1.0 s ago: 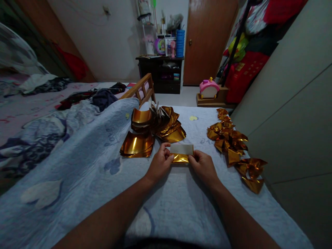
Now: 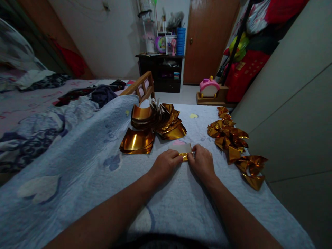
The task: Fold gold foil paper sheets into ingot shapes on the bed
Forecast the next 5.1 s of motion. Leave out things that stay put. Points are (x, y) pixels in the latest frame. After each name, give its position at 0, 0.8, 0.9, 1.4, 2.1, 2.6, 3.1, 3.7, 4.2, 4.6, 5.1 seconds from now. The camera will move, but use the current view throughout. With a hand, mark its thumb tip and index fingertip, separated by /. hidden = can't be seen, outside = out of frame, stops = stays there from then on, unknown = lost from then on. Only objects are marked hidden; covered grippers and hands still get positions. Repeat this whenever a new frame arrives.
left hand: (181, 162)/(185, 162) (175, 160)/(178, 162) (176, 159)/(178, 160) (175, 159)/(176, 157) (173, 160)/(177, 158) (173, 159)/(177, 159) (179, 158)/(179, 156) (179, 158)/(179, 157) (174, 156)/(177, 150) (177, 155)/(177, 157) (177, 158)/(180, 156)
right hand: (191, 152)/(192, 152) (180, 156)/(183, 156) (179, 156)/(183, 156) (180, 157)/(185, 152) (193, 156)/(193, 145) (187, 159)/(186, 156) (183, 156)/(182, 156) (181, 157)/(180, 159) (184, 155)/(182, 158) (181, 157)/(180, 159) (181, 157)/(180, 158)

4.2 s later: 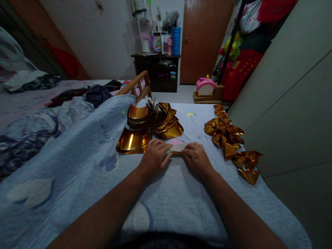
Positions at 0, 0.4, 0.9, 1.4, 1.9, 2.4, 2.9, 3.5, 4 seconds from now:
left hand: (172, 154)/(174, 149) (174, 154)/(174, 155) (175, 157)/(178, 154) (171, 152)/(173, 155) (168, 150)/(170, 154) (167, 151)/(168, 155) (167, 151)/(168, 154) (170, 163)/(173, 162) (175, 162)/(173, 163)
right hand: (182, 153)/(180, 156) (179, 155)/(178, 158) (179, 155)/(177, 157) (184, 154)/(179, 155) (183, 159)/(179, 157) (182, 161)/(179, 160) stops

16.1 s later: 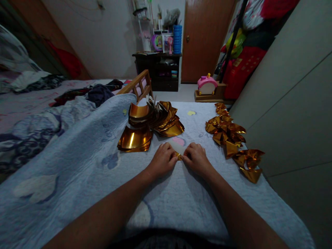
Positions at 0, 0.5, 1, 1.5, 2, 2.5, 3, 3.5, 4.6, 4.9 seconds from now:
gold foil paper sheet with white backing: (178, 155) (179, 156) (179, 156) (179, 156) (178, 155) (178, 156) (180, 156) (178, 156) (180, 148) (181, 147)
left hand: (178, 157)/(175, 160) (177, 157)/(175, 160) (176, 158)/(178, 159) (176, 157)/(177, 158) (175, 158)/(176, 159) (174, 158)/(177, 158) (174, 159)/(177, 159) (175, 160)/(177, 157) (177, 157)/(178, 154) (174, 158)/(178, 145)

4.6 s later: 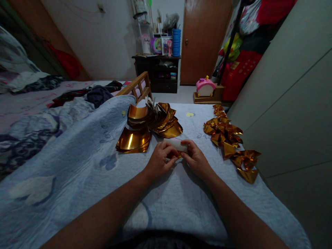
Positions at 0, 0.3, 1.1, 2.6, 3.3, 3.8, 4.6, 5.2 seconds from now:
gold foil paper sheet with white backing: (178, 149) (179, 149) (179, 153) (178, 158) (177, 156) (177, 156) (177, 155) (177, 159)
left hand: (176, 158)/(177, 155) (172, 160)/(177, 146) (174, 158)/(180, 155) (174, 169)/(176, 167) (177, 168)/(176, 170) (176, 168)/(174, 171) (176, 165)/(173, 169) (171, 159)/(179, 159)

